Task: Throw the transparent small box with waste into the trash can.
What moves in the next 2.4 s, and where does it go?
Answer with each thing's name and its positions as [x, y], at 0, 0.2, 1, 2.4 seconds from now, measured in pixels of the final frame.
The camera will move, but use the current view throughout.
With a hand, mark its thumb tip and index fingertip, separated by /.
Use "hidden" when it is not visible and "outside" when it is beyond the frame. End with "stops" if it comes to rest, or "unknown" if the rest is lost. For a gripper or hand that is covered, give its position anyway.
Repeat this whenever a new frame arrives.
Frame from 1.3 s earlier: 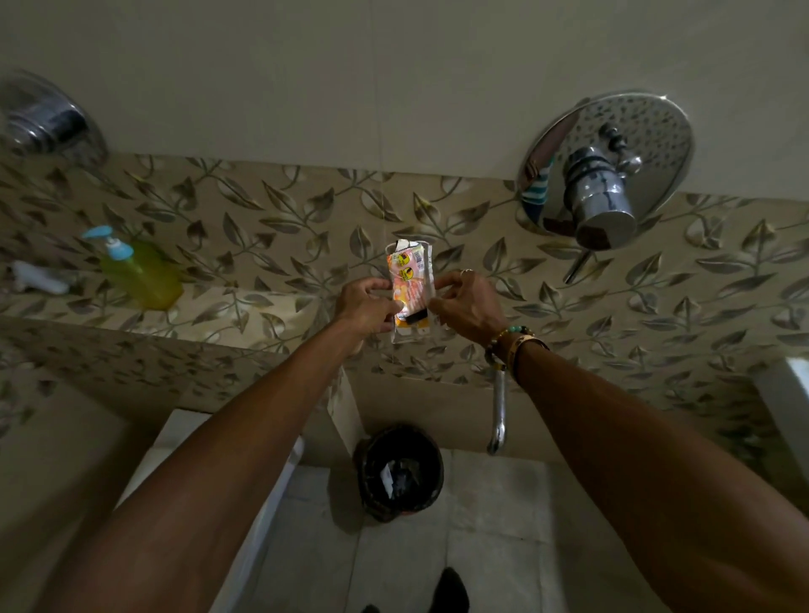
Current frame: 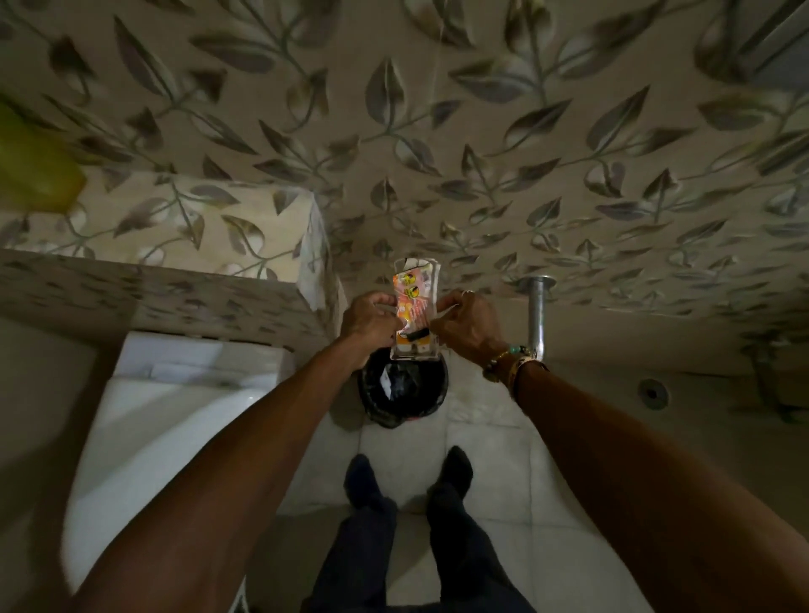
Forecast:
small transparent box with colorful wrappers: [416, 308] [409, 337] [401, 372] [398, 373]
left hand: [407, 325]/[399, 306] [406, 349]/[398, 337] [404, 382]/[397, 378] [398, 371]/[398, 371]
right hand: [432, 325]/[436, 314] [422, 348]/[425, 346] [402, 387]/[400, 388] [404, 384]/[408, 386]

